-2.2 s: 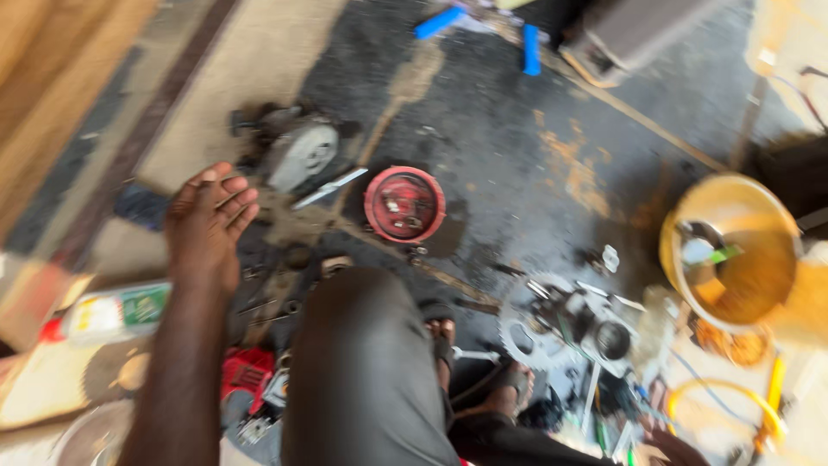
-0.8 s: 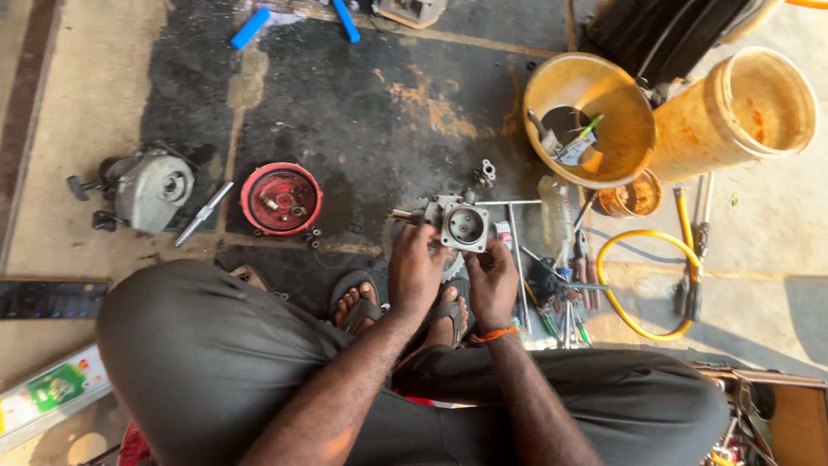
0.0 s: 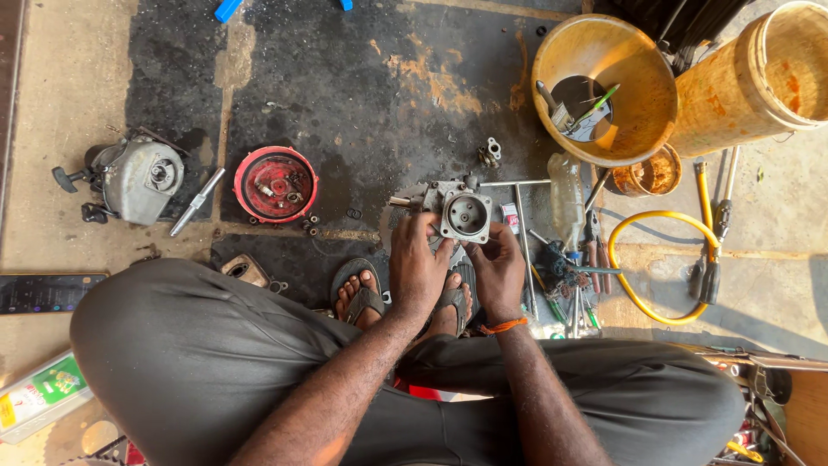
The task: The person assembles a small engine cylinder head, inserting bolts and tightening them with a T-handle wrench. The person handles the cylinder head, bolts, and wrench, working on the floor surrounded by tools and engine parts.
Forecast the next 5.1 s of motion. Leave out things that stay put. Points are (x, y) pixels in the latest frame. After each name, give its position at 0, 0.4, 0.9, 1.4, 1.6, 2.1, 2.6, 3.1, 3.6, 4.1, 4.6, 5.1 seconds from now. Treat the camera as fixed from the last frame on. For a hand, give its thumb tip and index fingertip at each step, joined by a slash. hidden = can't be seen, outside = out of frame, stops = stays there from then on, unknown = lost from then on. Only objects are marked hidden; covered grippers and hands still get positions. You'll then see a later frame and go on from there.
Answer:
grey metal engine cylinder block: (457, 212) (457, 211) (459, 210) (461, 210) (460, 209) (461, 210) (460, 208) (463, 208) (467, 213) (462, 215) (469, 220) (475, 224)
left hand: (448, 242)/(435, 229) (446, 240)/(435, 230) (443, 237)/(436, 229) (447, 237)/(438, 227) (446, 237)/(434, 222) (432, 215)/(423, 210) (429, 211)/(424, 210) (440, 187)/(427, 174) (443, 188)/(436, 184) (441, 189)/(433, 185) (447, 192)/(437, 185) (450, 193)/(439, 187)
right hand: (467, 241)/(478, 236) (468, 241)/(478, 237) (472, 240)/(482, 242) (474, 238)/(482, 243) (472, 239)/(480, 237) (473, 239)/(481, 243) (474, 237)/(480, 241) (494, 221)/(495, 205) (490, 220)/(488, 215) (493, 189)/(497, 191) (465, 197)/(488, 198) (468, 198)/(496, 207)

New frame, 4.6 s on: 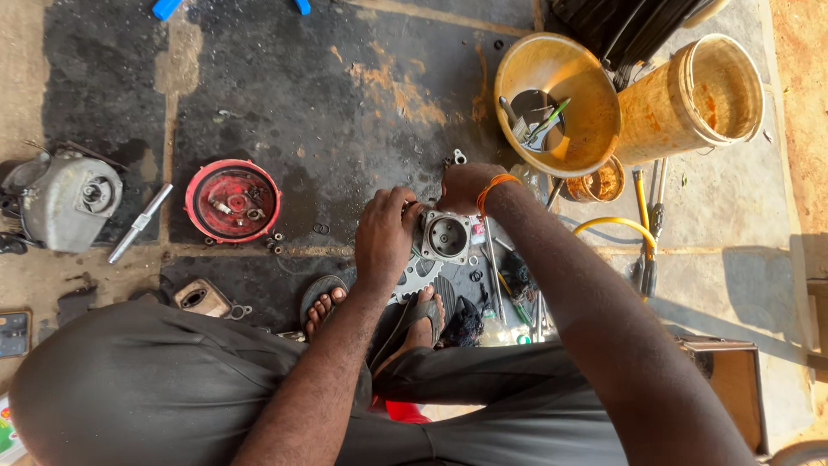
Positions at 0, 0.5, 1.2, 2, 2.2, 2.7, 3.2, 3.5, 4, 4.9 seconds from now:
grey metal engine cylinder block: (441, 233) (447, 237) (434, 233) (430, 231) (421, 238) (429, 247) (429, 247) (429, 247) (423, 242) (410, 230)
left hand: (420, 207)/(410, 199) (423, 208)/(412, 202) (327, 131)/(327, 123) (419, 244)/(388, 186) (388, 249)/(391, 183) (333, 256)/(337, 178) unknown
right hand: (436, 209)/(457, 209) (438, 210)/(465, 218) (804, 288)/(776, 251) (631, 410)/(608, 383) (591, 394)/(574, 380) (507, 369)/(502, 362) (525, 345)/(530, 340) (548, 345)/(554, 336) (604, 384)/(607, 365) (705, 364)/(667, 351)

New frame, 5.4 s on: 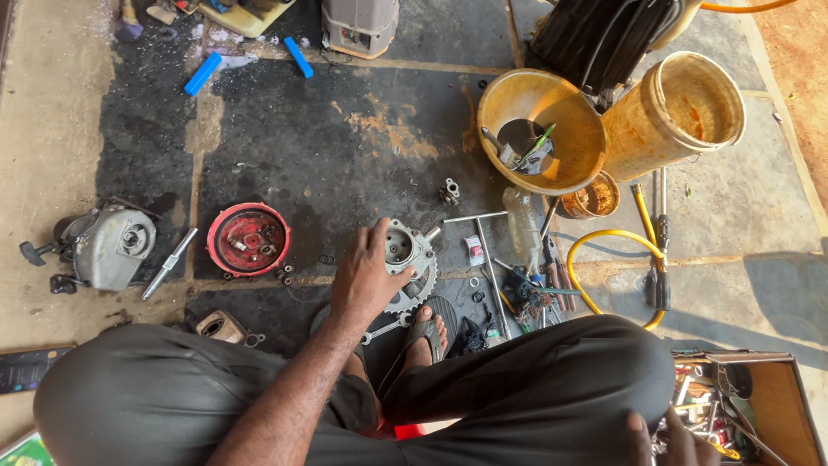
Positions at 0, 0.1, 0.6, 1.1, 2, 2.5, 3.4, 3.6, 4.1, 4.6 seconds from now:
grey metal engine cylinder block: (404, 249) (402, 248) (373, 248) (399, 252) (402, 247) (405, 247) (410, 240) (409, 235) (407, 243) (409, 242)
small steel spanner: (565, 330) (543, 323) (438, 294) (470, 294) (474, 290) (469, 277) (465, 321) (477, 266) (461, 265) (453, 246)
left hand: (412, 271)/(384, 215) (406, 271)/(386, 214) (393, 280)/(371, 234) (427, 281)/(364, 229) (413, 291)/(369, 220) (415, 289)/(373, 224) (424, 276)/(365, 204) (423, 272)/(377, 218) (417, 279)/(369, 210) (411, 277)/(383, 206)
right hand: (656, 410)/(674, 395) (662, 418)/(674, 392) (436, 290)/(428, 296) (465, 298)/(456, 293) (471, 288)/(463, 290) (470, 275)/(462, 275) (478, 338)/(469, 332) (472, 271)/(466, 272) (458, 261)/(448, 261) (449, 250)/(442, 249)

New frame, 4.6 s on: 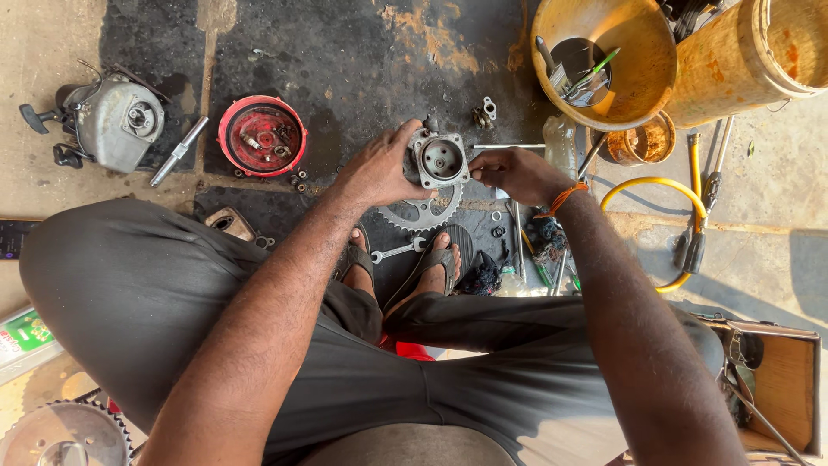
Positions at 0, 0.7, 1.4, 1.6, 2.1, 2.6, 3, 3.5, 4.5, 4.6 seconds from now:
small steel spanner: (481, 172) (473, 216) (485, 181) (486, 172) (477, 204) (446, 226) (466, 199) (494, 198) (461, 227) (478, 229)
right hand: (478, 176)/(469, 175) (469, 199)/(460, 207) (484, 190)/(475, 187) (480, 178)/(475, 180) (469, 189)/(466, 206) (446, 201)/(437, 209) (452, 194)/(442, 201) (467, 191)/(462, 205) (462, 201)/(457, 209) (473, 200)/(465, 211)

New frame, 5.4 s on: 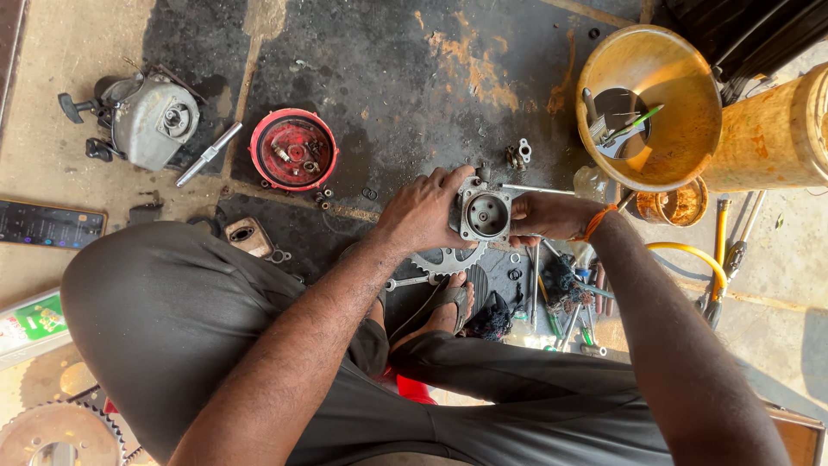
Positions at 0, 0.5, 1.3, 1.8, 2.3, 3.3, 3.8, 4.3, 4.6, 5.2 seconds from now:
grey metal engine cylinder block: (481, 214) (480, 219) (478, 204) (478, 212) (474, 229) (473, 207) (478, 213) (478, 232) (477, 239) (474, 213)
small steel spanner: (528, 237) (521, 245) (510, 260) (511, 259) (498, 278) (499, 259) (512, 254) stops
left hand: (469, 250)/(465, 163) (466, 254)/(462, 168) (469, 244)/(462, 158) (470, 253)/(461, 163) (465, 263)/(447, 181) (467, 245)/(449, 177) (470, 249)/(450, 173) (471, 266)/(456, 181) (461, 270)/(454, 187) (475, 251)/(447, 165)
right hand: (503, 231)/(508, 242) (489, 250)/(487, 255) (502, 241)/(484, 247) (498, 241)/(495, 259) (489, 260)/(488, 276) (495, 246)/(484, 260) (496, 239)/(497, 258) (494, 264)/(498, 283) (491, 273)/(492, 291) (504, 251)/(498, 264)

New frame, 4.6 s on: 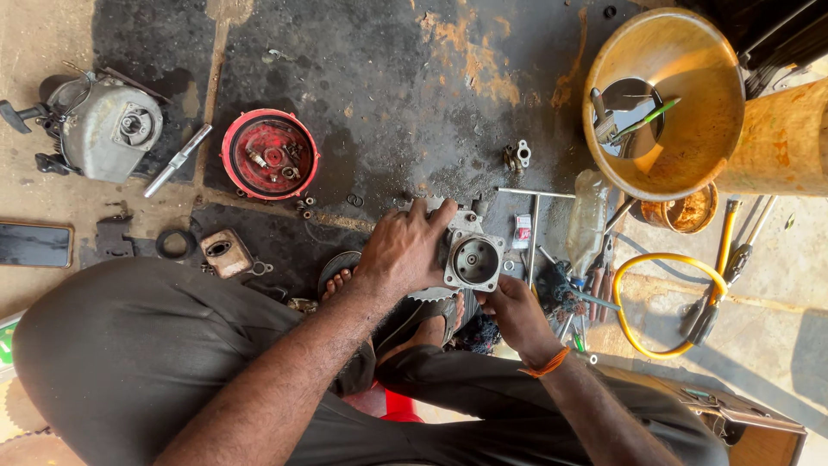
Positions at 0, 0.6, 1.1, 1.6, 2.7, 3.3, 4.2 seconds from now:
grey metal engine cylinder block: (468, 255) (465, 230) (449, 224) (463, 234) (464, 222) (449, 214) (457, 217)
steel T-handle socket wrench: (533, 246) (533, 246) (533, 246) (533, 246) (540, 244) (826, 273) (593, 459)
small steel spanner: (507, 271) (509, 268) (489, 303) stops
left hand: (451, 286)/(445, 198) (465, 269)/(437, 178) (453, 268)/(409, 182) (441, 265)/(486, 199) (483, 238)/(456, 168) (451, 259)/(413, 152) (468, 274)/(435, 177)
right hand: (483, 285)/(483, 303) (498, 259)/(492, 271) (503, 281)/(507, 285) (505, 406)/(519, 389) (529, 263)/(537, 265) (655, 299)/(631, 301) outside/(675, 332)

